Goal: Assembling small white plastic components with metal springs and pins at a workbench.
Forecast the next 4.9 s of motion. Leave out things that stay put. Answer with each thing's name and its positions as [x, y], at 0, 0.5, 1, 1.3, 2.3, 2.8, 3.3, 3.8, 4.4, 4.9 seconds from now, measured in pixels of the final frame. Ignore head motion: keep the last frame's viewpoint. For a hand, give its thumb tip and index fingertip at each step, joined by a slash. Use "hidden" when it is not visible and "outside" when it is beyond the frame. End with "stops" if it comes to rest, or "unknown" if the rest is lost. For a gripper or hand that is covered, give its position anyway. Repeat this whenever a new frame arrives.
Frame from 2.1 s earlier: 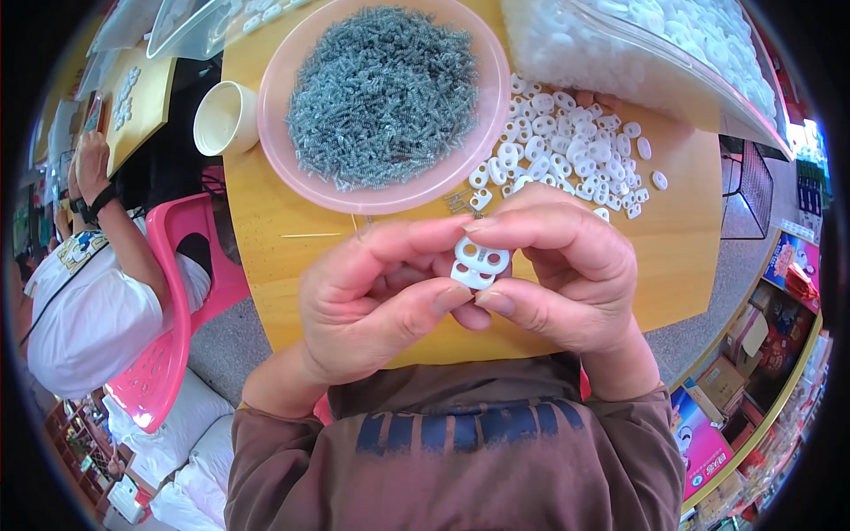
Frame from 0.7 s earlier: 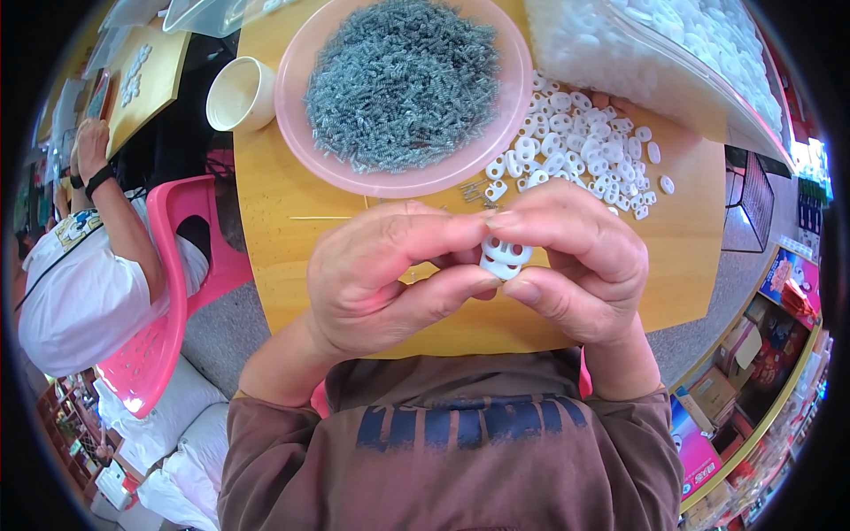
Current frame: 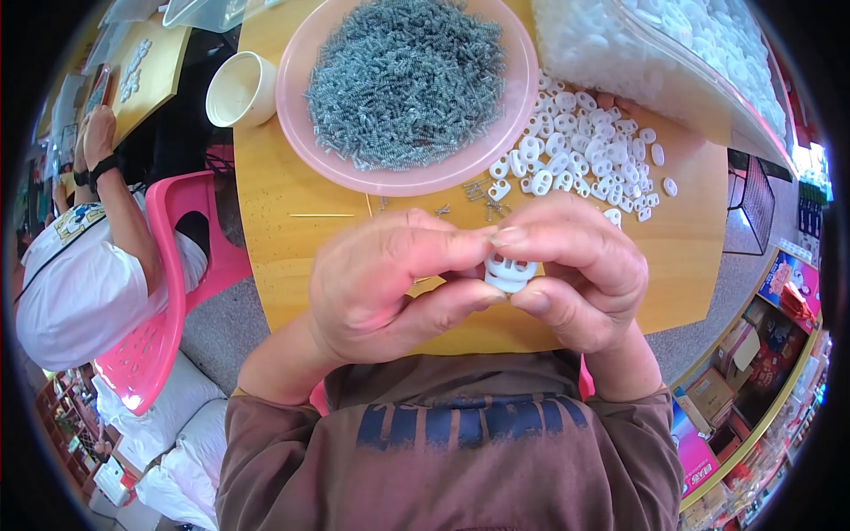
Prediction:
left hand: [489, 291]/[487, 246] [487, 300]/[481, 272] [490, 284]/[494, 237] [496, 283]/[496, 228] outside unknown
right hand: [515, 303]/[503, 239] [518, 306]/[500, 257] [519, 309]/[506, 226] [532, 303]/[510, 221] [518, 211]/[505, 174] [487, 219]/[474, 199] [476, 228]/[466, 212] [473, 178]/[465, 166] [667, 141]/[638, 111] [681, 149]/[649, 113]

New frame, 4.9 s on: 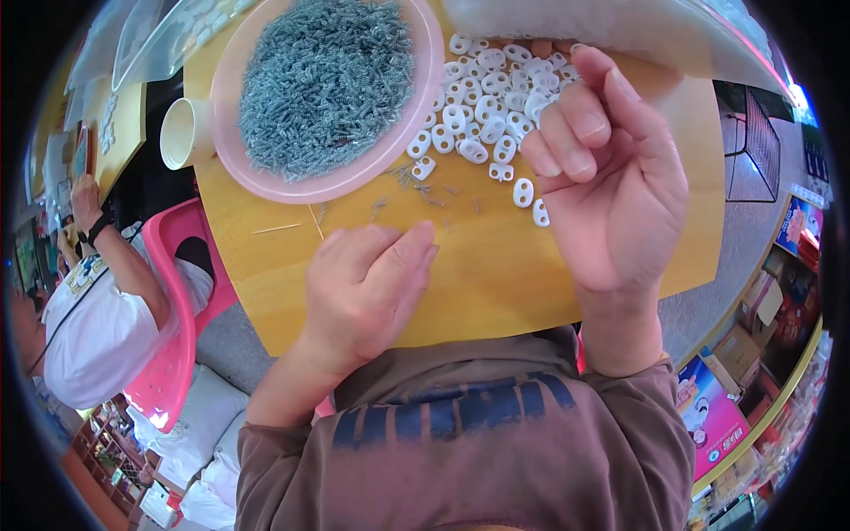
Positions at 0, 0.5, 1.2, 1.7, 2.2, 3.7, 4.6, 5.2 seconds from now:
small metal spring: hidden hidden [440, 197] [587, 90] [554, 87] [495, 151] [458, 165] [444, 174]
white two-hole plastic plunger: hidden hidden hidden hidden hidden [456, 179] [439, 168] [423, 170]
left hand: [411, 252]/[422, 230] [433, 253]/[448, 229] [412, 202]/[414, 189] [442, 204]/[453, 175] [471, 193]/[483, 171] [440, 199]/[432, 152] [426, 184]/[418, 152] [418, 193]/[409, 166]
right hand: [626, 82]/[571, 47] [621, 81]/[575, 51] [459, 209]/[440, 189] [611, 81]/[573, 86] [594, 73]/[553, 83] [528, 135]/[499, 140] [490, 143]/[469, 150] [467, 177]/[457, 170]

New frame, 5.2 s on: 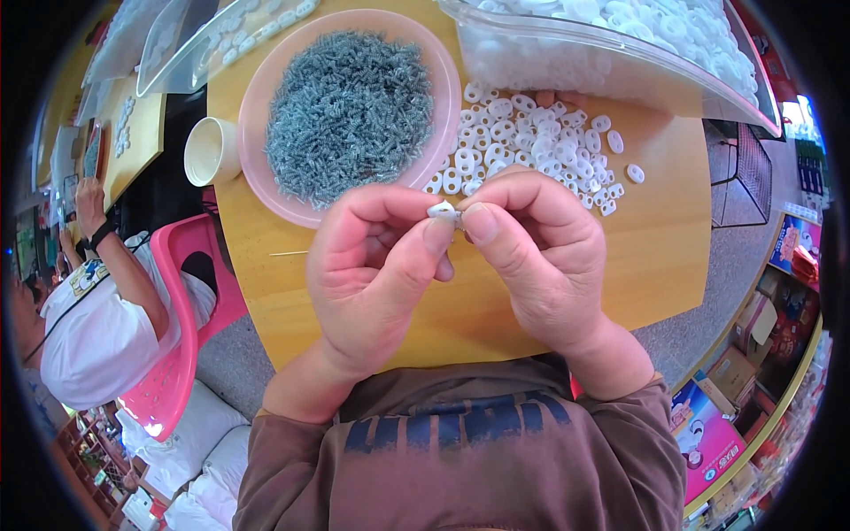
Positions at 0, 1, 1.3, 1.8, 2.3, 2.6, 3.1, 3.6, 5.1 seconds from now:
small metal spring: [460, 215] [464, 214] [456, 207] [443, 199] [462, 205] [461, 205] [451, 213] [436, 221] [453, 211]
white two-hole plastic plunger: [442, 211] [448, 212] [442, 208] [427, 201] [443, 208] [442, 209] [429, 214] [413, 225] [433, 214]
white oval plastic housing: [523, 229] [523, 229] [523, 229] [523, 229] [523, 229] [525, 228] [511, 201] [464, 180] [472, 198]
left hand: [438, 231]/[430, 207] [435, 225]/[432, 206] [436, 224]/[432, 205] [414, 212]/[413, 190] [431, 219]/[428, 198] [429, 221]/[427, 198] [413, 226]/[413, 197] [401, 239]/[399, 195] [422, 228]/[419, 193]
right hand: [478, 219]/[470, 212] [485, 225]/[473, 203] [474, 216]/[466, 213] [555, 244]/[561, 222] [537, 249]/[537, 211] [531, 242]/[532, 213] [543, 208]/[498, 157] [510, 181]/[458, 142] [505, 164]/[474, 169]

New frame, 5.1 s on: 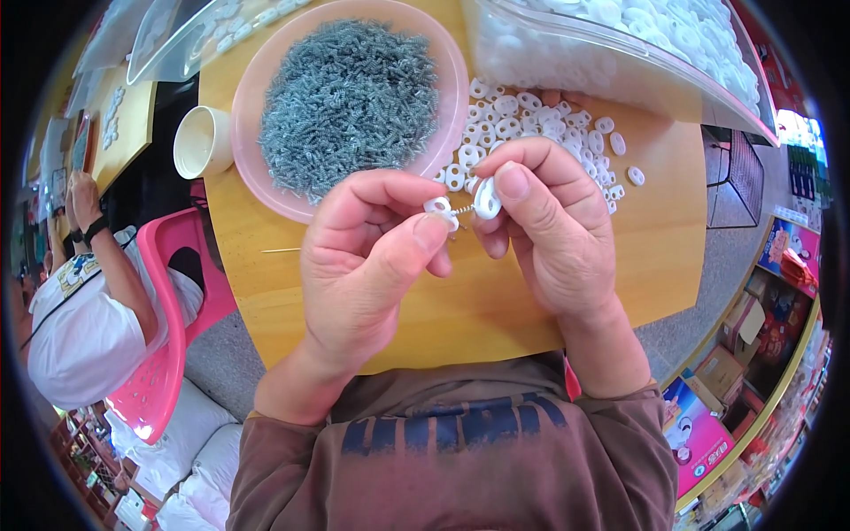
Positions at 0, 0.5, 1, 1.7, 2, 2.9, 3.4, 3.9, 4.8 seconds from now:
small metal spring: [462, 210] [478, 222] [474, 224] [468, 214] [476, 242] [494, 258] [501, 262] [501, 266] [485, 239]
white two-hole plastic plunger: [441, 212] [454, 223] [452, 223] [448, 228] [464, 250] [479, 269] [487, 273] [488, 276] [472, 249]
white oval plastic housing: [487, 198] [496, 195] [500, 195] [500, 212] [502, 225] [532, 248] [538, 259] [539, 262] [505, 219]
left hand: [429, 227]/[426, 190] [445, 249]/[442, 189] [441, 244]/[442, 187] [442, 247]/[426, 215] [444, 266]/[467, 260] [454, 285]/[477, 281] [466, 290]/[487, 283] [467, 300]/[487, 287] [450, 266]/[470, 259]
right hand: [518, 164]/[484, 167] [529, 173]/[491, 158] [533, 173]/[494, 159] [526, 187]/[490, 178] [523, 198]/[486, 192] [542, 213]/[521, 211] [543, 228]/[527, 228] [545, 231]/[530, 231] [527, 201]/[498, 193]

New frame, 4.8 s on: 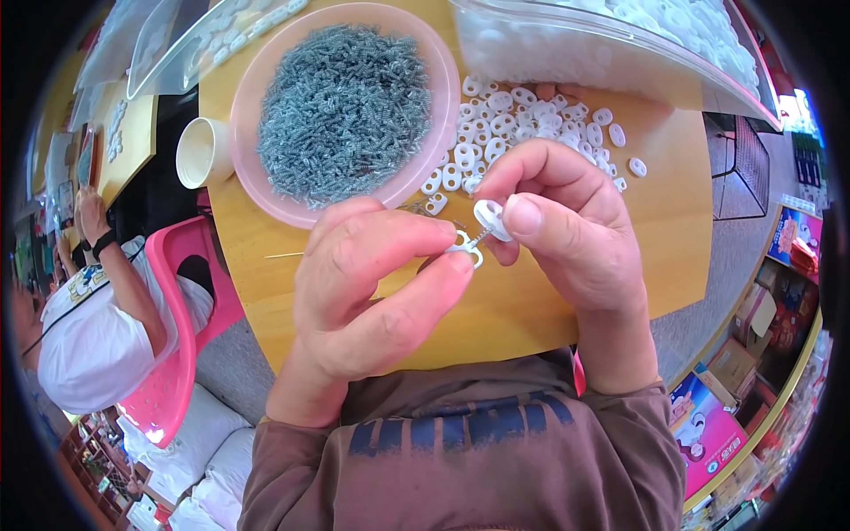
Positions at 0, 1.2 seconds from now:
white oval plastic housing: [493, 219] [475, 223]
right hand: [517, 199]/[489, 192] [495, 216]/[482, 206]

